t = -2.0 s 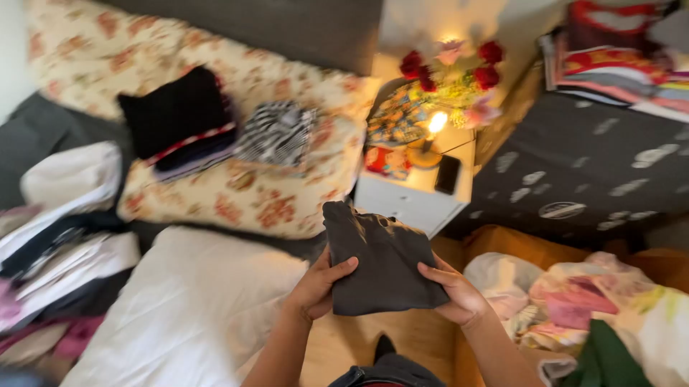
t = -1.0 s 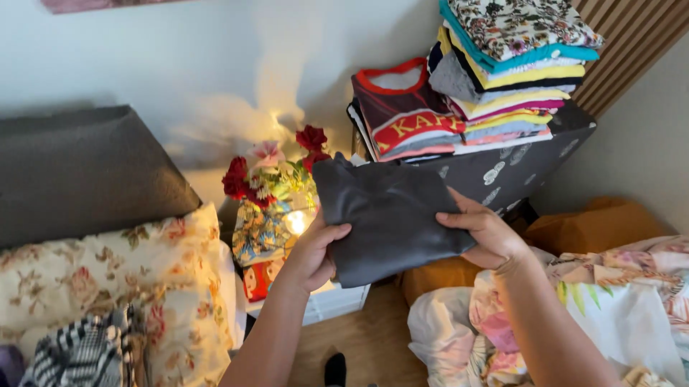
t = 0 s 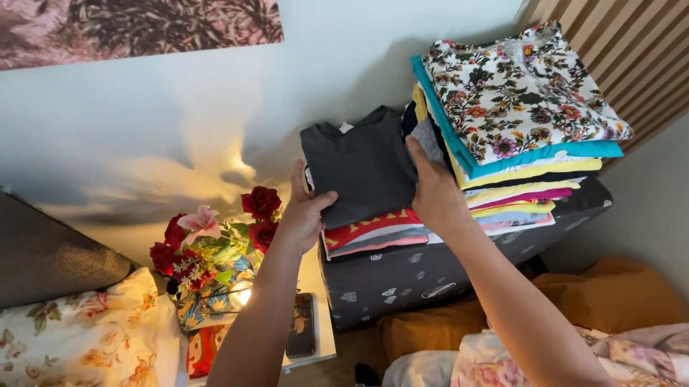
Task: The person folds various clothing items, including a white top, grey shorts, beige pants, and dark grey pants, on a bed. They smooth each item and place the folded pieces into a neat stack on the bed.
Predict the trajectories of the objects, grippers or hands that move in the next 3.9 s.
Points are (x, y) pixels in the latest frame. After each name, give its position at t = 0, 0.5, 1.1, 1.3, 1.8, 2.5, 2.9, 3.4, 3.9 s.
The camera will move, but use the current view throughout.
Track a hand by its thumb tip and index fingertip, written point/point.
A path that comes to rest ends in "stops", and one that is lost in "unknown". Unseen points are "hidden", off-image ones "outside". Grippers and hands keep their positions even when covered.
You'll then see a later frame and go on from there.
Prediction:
folded dark grey shirt: (361, 170) (380, 174) (380, 174) (380, 174) (380, 174) hidden hidden hidden hidden
left hand: (334, 195)/(302, 161) (347, 208)/(319, 171) (353, 284)/(340, 247) (338, 346)/(327, 314) outside outside outside outside outside
right hand: (421, 185)/(411, 137) (406, 209)/(398, 172) (396, 275)/(404, 254) (402, 320)/(405, 321) outside outside outside outside outside

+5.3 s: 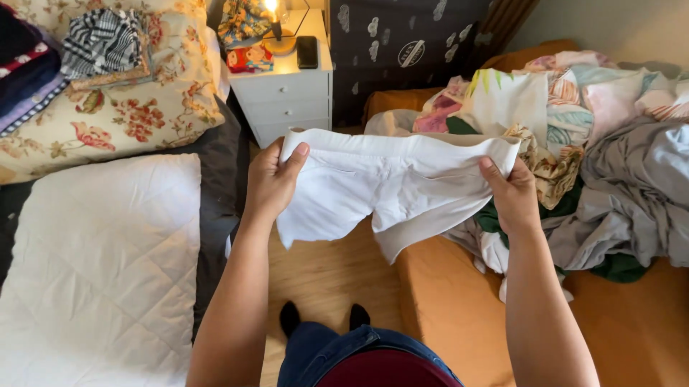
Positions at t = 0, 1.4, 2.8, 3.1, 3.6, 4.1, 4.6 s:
white shorts: (390, 185) (367, 241) (330, 267) (292, 295) (263, 336) (60, 354) (108, 314)
left hand: (307, 145)/(309, 146) (359, 237)/(360, 233) (287, 267)/(287, 254) (227, 330)/(224, 311) outside outside (87, 372)/(77, 384)
right hand: (487, 162)/(485, 157) (362, 255)/(370, 226) (374, 250)/(358, 243) (362, 247)/(354, 226) (334, 260)/(326, 249) (205, 253)/(203, 248) (165, 261)/(180, 247)

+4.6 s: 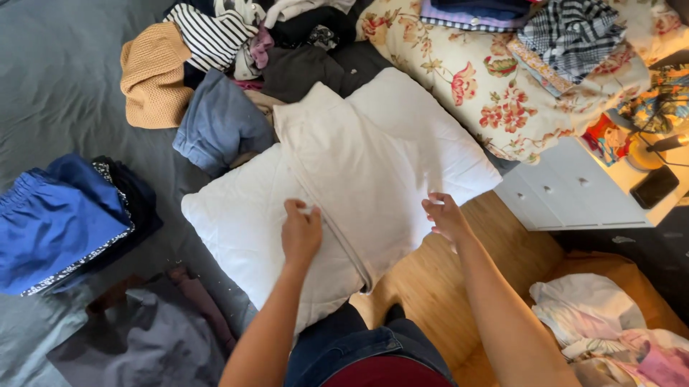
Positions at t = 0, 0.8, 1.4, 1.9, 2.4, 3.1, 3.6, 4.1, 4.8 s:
left hand: (318, 209)/(302, 204) (355, 251)/(353, 259) (349, 259)/(351, 263) (353, 263)/(347, 267) (366, 270)/(347, 270) (364, 270)/(347, 271) (357, 221)/(356, 218) (343, 219)/(338, 222) (354, 270)/(348, 268)
right hand: (422, 201)/(430, 198) (416, 212)/(409, 212) (423, 208)/(413, 211) (413, 216)/(409, 222) (415, 212)/(413, 209) (420, 204)/(415, 210) (413, 212)/(419, 210) (411, 215)/(417, 211) (421, 214)/(413, 223)

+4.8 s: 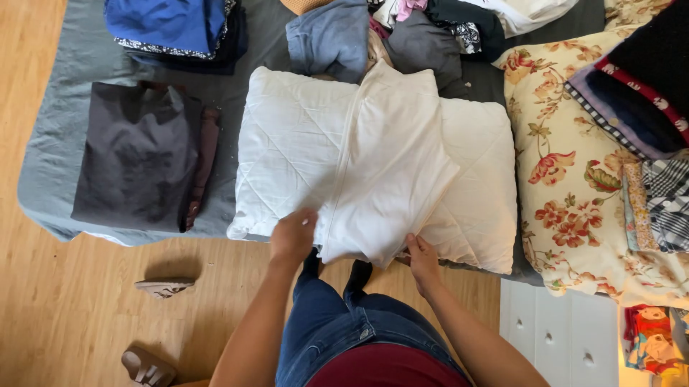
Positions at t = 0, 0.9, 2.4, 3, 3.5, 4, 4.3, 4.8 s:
white shorts: (390, 167) (377, 259) (374, 350) (373, 175) (374, 180) (381, 187) stops
left hand: (315, 217)/(313, 213) (299, 247)/(316, 238) (312, 320)/(298, 295) (334, 164)/(324, 163) (335, 224)/(319, 224) (340, 235)/(323, 227) (344, 240)/(326, 233) (341, 254)/(326, 227)
right hand: (411, 235)/(399, 237) (438, 308)/(446, 264) (472, 379)/(493, 369) (422, 185)/(423, 188) (384, 225)/(389, 227) (393, 232)/(391, 226) (401, 237)/(390, 234) (412, 251)/(414, 246)

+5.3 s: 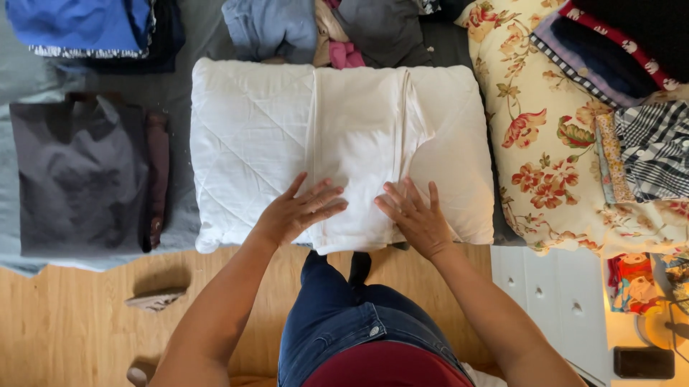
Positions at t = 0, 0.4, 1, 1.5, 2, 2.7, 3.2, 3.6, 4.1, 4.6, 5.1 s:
white shorts: (361, 159) (356, 161) (349, 142) (356, 145) (363, 146) (360, 149) (272, 146) (105, 42) outside outside outside
left hand: (307, 213)/(345, 202) (310, 188)/(333, 181) (306, 144)/(313, 149) (313, 136)/(316, 143) (313, 140)/(309, 151) (323, 148)/(291, 154) (207, 134)/(206, 113) (30, 73)/(16, 38) outside outside outside
right hand: (405, 212)/(378, 197) (397, 210)/(385, 186) (384, 167)/(402, 163) (386, 155)/(392, 177) (399, 149)/(405, 175) (387, 162)/(410, 163) (317, 149)/(328, 108) (181, 76)/(173, 41) outside (146, 32)/outside (245, 47)/(253, 6)

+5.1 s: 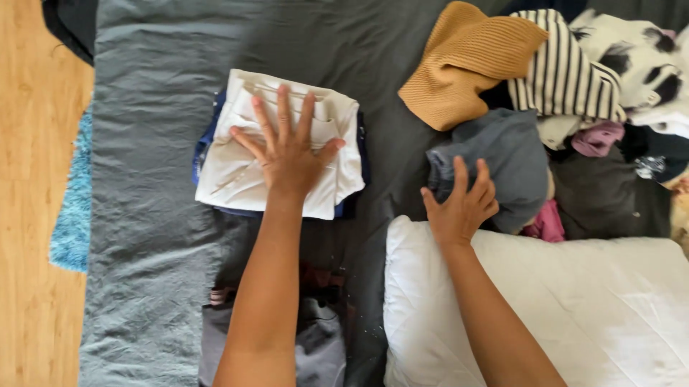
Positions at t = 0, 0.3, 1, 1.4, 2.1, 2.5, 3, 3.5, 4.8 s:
blue-grey shorts: (495, 163) (484, 159) (539, 339) outside outside outside outside outside outside
left hand: (347, 146)/(315, 94) (400, 189)/(403, 145) outside/(554, 374) outside outside outside outside outside outside
right hand: (426, 191)/(459, 160) (483, 186)/(493, 159) outside/(576, 368) outside outside outside outside outside outside

